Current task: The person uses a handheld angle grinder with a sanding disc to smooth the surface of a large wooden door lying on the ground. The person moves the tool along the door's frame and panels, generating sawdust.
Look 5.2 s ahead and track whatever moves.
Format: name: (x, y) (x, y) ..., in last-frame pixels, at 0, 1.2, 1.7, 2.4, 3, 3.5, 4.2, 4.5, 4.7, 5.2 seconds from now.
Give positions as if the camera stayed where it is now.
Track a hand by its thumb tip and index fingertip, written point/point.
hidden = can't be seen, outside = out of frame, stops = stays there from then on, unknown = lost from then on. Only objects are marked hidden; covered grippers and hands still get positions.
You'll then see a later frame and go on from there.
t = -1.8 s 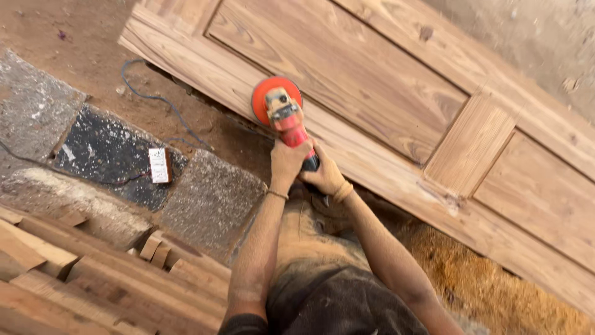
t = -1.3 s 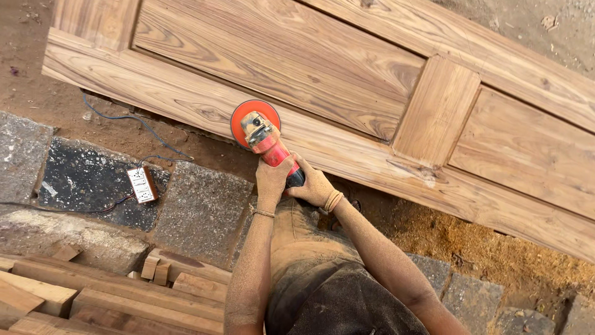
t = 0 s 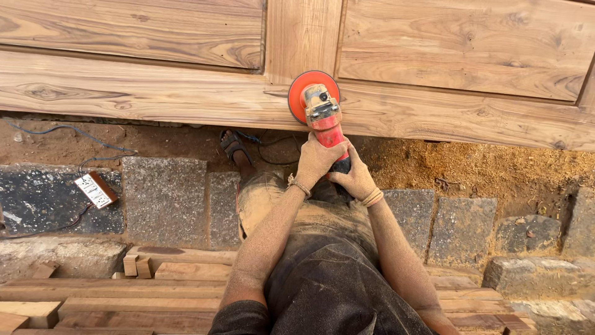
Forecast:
red angle grinder with orange sanding disc: (325, 121) (269, 114) (230, 118) (342, 121) (406, 134) (438, 150) (257, 102) (162, 98) (144, 103) (227, 103)
left hand: (347, 144)/(321, 135) (290, 138)/(269, 130) (257, 132)/(246, 126) (367, 145)/(338, 133) (425, 164)/(395, 149) (448, 179)/(419, 159) (277, 127)/(256, 119) (186, 114)/(177, 110) (173, 112)/(164, 110) (251, 124)/(234, 118)
right hand: (328, 175)/(344, 137) (274, 169)/(290, 132) (252, 166)/(261, 125) (344, 175)/(360, 137) (396, 186)/(409, 160) (418, 196)/(429, 175) (260, 156)/(271, 130) (183, 150)/(195, 113) (172, 153)/(181, 113) (242, 157)/(255, 126)

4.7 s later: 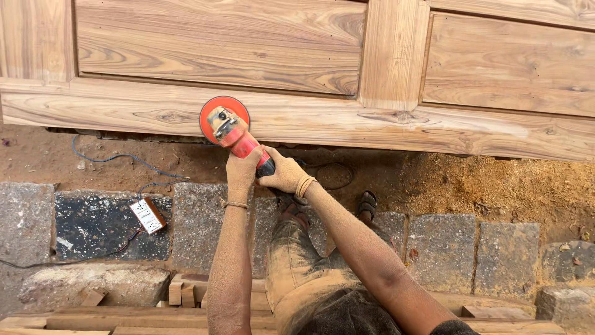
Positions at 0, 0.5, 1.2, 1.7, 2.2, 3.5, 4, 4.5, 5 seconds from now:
red angle grinder with orange sanding disc: (234, 137) (310, 135) (392, 138) (433, 159) (269, 151) (433, 159) (491, 166) (387, 149) (282, 138)
left hand: (262, 144)/(248, 142) (336, 153)/(312, 148) (419, 160)/(384, 154) (448, 186)/(415, 172) (295, 166)/(277, 161) (456, 182)/(422, 174) (500, 196)/(467, 179) (405, 174)/(375, 166) (309, 158)/(292, 157)
right hand: (259, 182)/(264, 145) (324, 185)/(331, 155) (399, 190)/(405, 168) (419, 205)/(426, 186) (292, 198)/(297, 164) (435, 206)/(441, 187) (473, 206)/(477, 193) (384, 195)/(388, 177) (300, 188)/(308, 162)

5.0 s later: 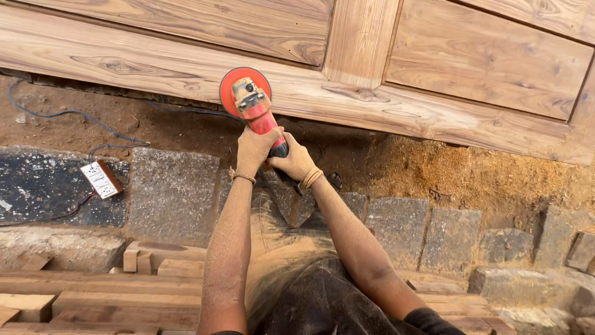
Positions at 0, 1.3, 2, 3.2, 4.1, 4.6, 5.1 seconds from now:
red angle grinder with orange sanding disc: (256, 110) (436, 158) (392, 141) (341, 126) (420, 157) (267, 132) (330, 139)
left hand: (281, 133)/(265, 131) (451, 184)/(424, 171) (405, 168)/(375, 156) (364, 149)/(336, 141) (431, 186)/(401, 169) (291, 148)/(272, 142) (352, 161)/(328, 152)
right hand: (270, 163)/(281, 138) (428, 201)/(434, 186) (380, 187)/(386, 169) (345, 176)/(356, 154) (400, 201)/(409, 184) (281, 180)/(290, 139) (340, 189)/(350, 152)

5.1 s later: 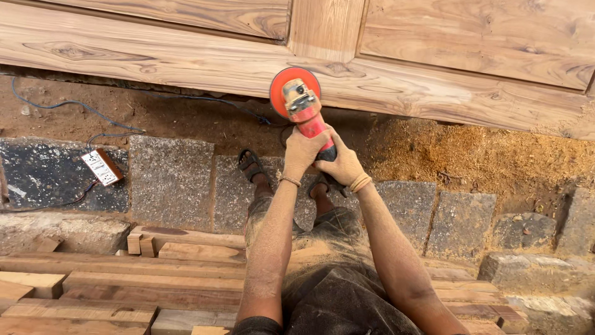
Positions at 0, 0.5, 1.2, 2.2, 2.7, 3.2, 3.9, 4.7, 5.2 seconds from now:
red angle grinder with orange sanding disc: (306, 113) (366, 126) (466, 147) (321, 131) (221, 108) (320, 126) (234, 109) (315, 127) (354, 133)
left hand: (329, 134)/(307, 127) (387, 150)/(357, 142) (477, 175)/(448, 161) (335, 161)/(313, 153) (247, 129)/(239, 121) (336, 153)/(318, 146) (259, 131)/(243, 125) (338, 154)/(316, 144) (375, 161)/(351, 150)
right hand: (315, 164)/(327, 125) (367, 178)/(386, 141) (448, 190)/(458, 173) (312, 179)/(325, 158) (235, 157)/(246, 120) (314, 174)/(328, 147) (246, 158)/(255, 122) (316, 178)/(332, 143) (355, 183)/(369, 150)

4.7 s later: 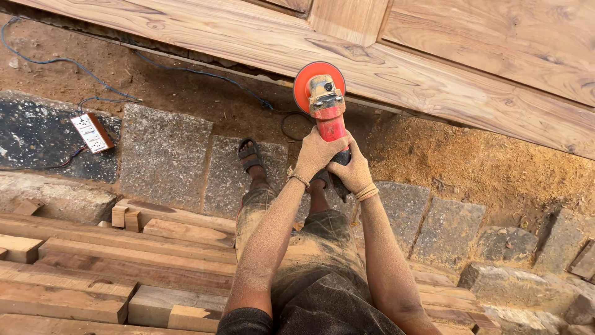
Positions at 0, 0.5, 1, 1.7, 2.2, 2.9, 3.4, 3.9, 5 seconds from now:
red angle grinder with orange sanding disc: (328, 112) (367, 122) (414, 136) (492, 160) (364, 117) (407, 124) (479, 150) (529, 161) (438, 128)
left hand: (349, 141)/(326, 130) (386, 152)/(361, 140) (430, 167)/(404, 152) (494, 193)/(466, 173) (385, 144)/(364, 132) (431, 146)/(410, 139) (504, 174)/(476, 162) (540, 190)/(515, 176) (451, 155)/(423, 142)
right hand: (324, 163)/(344, 130) (363, 173)/(380, 141) (406, 185)/(425, 155) (465, 197)/(474, 185) (368, 164)/(379, 134) (418, 167)/(424, 138) (477, 194)/(482, 168) (513, 200)/(518, 187) (434, 174)/(439, 151)

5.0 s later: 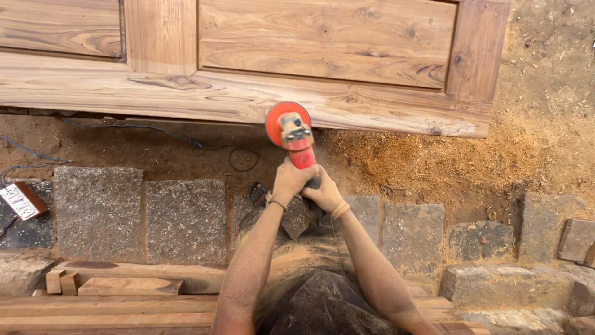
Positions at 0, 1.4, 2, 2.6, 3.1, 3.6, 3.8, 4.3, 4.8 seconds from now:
red angle grinder with orange sanding disc: (298, 144) (364, 164) (418, 173) (452, 172) (457, 167) (454, 172) (445, 170) (371, 162) (258, 135)
left hand: (317, 168)/(297, 160) (387, 188)/(367, 178) (436, 200)/(415, 187) (468, 200)/(447, 186) (469, 197)/(441, 185) (465, 200)/(437, 185) (458, 199)/(429, 184) (390, 189)/(364, 180) (280, 157)/(267, 152)
right hand: (301, 190)/(308, 167) (371, 210)/(378, 185) (418, 216)/(425, 198) (439, 212)/(447, 199) (443, 206)/(448, 195) (442, 210)/(447, 198) (432, 210)/(439, 196) (372, 207)/(376, 190) (272, 181)/(279, 153)

